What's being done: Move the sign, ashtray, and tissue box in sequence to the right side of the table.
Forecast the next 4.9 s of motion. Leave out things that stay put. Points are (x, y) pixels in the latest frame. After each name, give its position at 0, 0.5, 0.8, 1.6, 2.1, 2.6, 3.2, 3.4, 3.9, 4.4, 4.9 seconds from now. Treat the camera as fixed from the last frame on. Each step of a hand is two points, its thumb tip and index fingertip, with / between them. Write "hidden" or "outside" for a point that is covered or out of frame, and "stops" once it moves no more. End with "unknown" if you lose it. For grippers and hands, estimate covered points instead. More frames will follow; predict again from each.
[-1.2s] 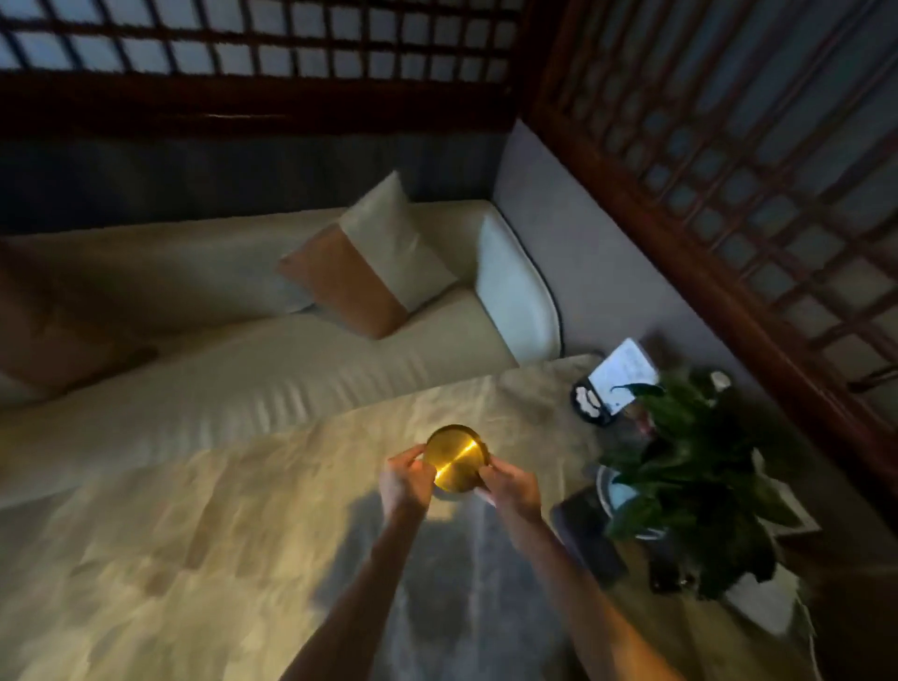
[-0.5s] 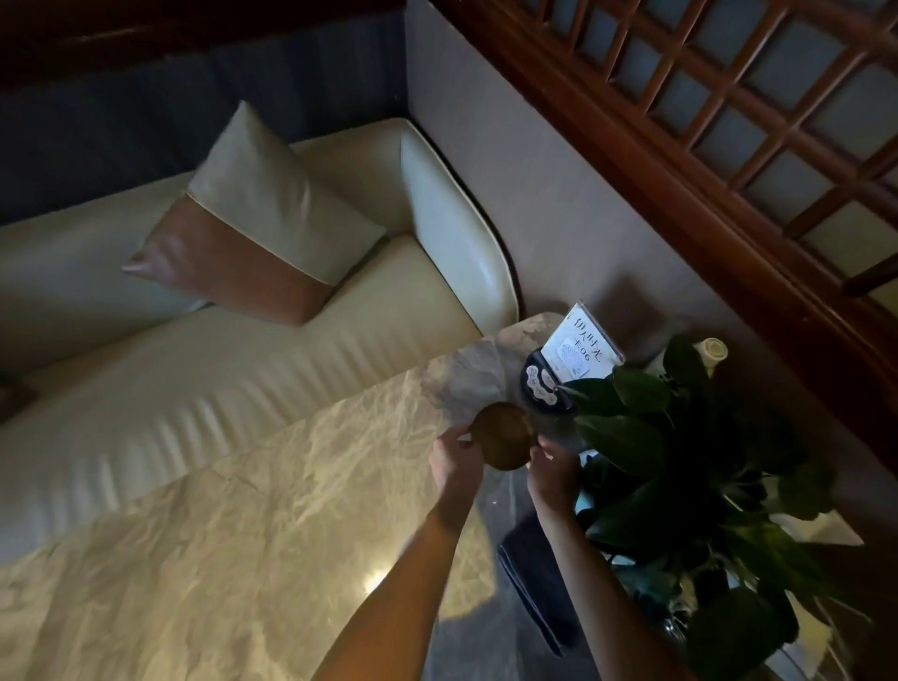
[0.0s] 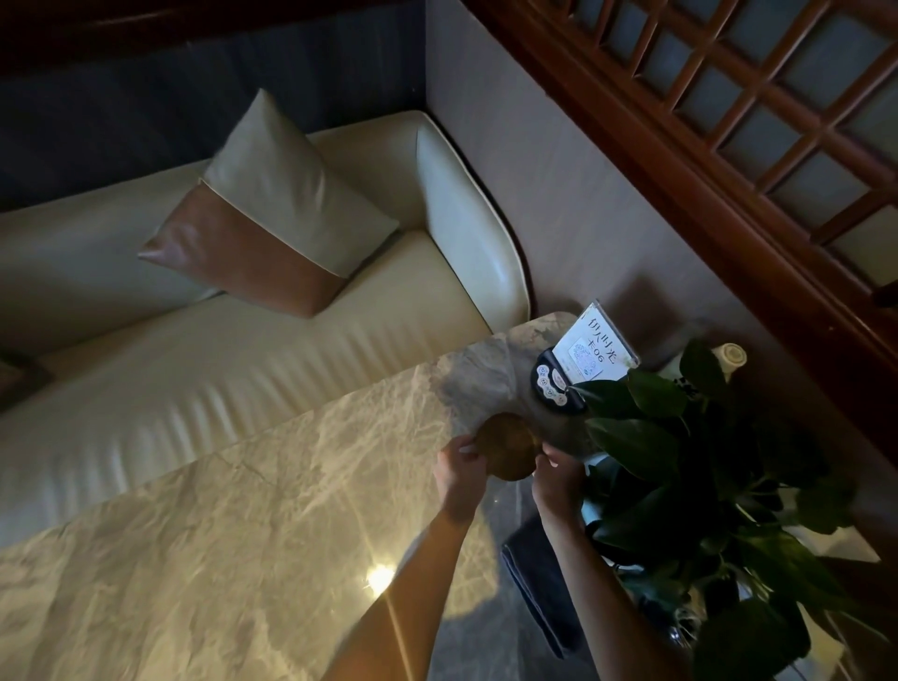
left hand: (479, 467)/(481, 441) (482, 465)/(479, 441) (461, 462)/(451, 455) outside outside unknown
right hand: (542, 465)/(528, 460) (544, 466)/(532, 461) (521, 461)/(525, 445) outside outside outside outside outside outside outside outside

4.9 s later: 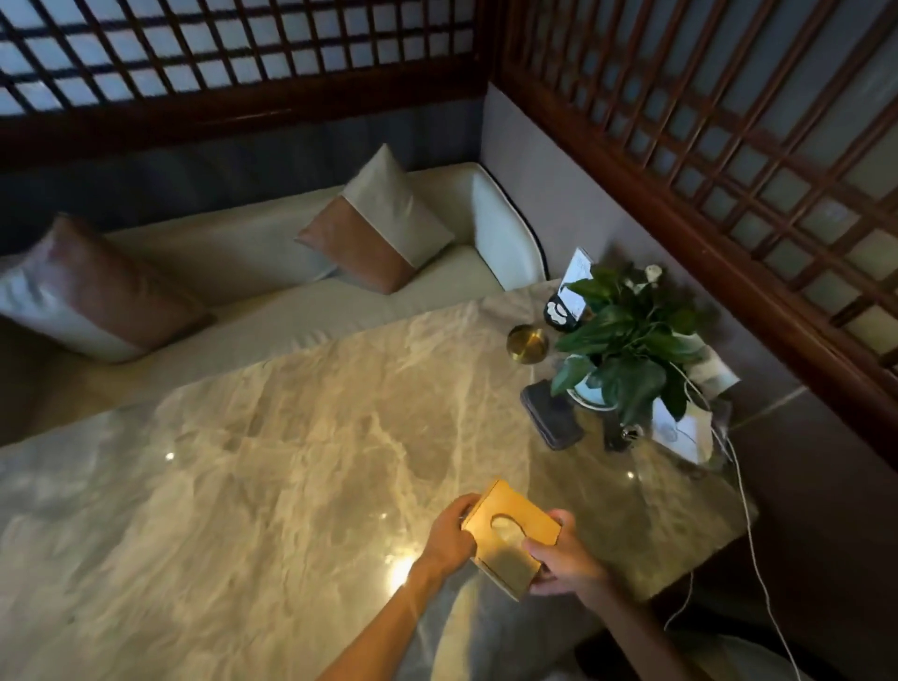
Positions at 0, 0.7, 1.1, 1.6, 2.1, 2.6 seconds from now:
yellow square tissue box: (509, 535) (621, 497) (618, 498) (628, 493) stops
left hand: (476, 543)/(487, 509) (617, 478)/(617, 467) (609, 476)/(607, 466) (635, 515)/(630, 493) (631, 519)/(619, 485) (632, 519)/(614, 487)
right hand: (519, 550)/(540, 523) (638, 518)/(651, 503) (645, 515)/(654, 502) (654, 497)/(639, 477) stops

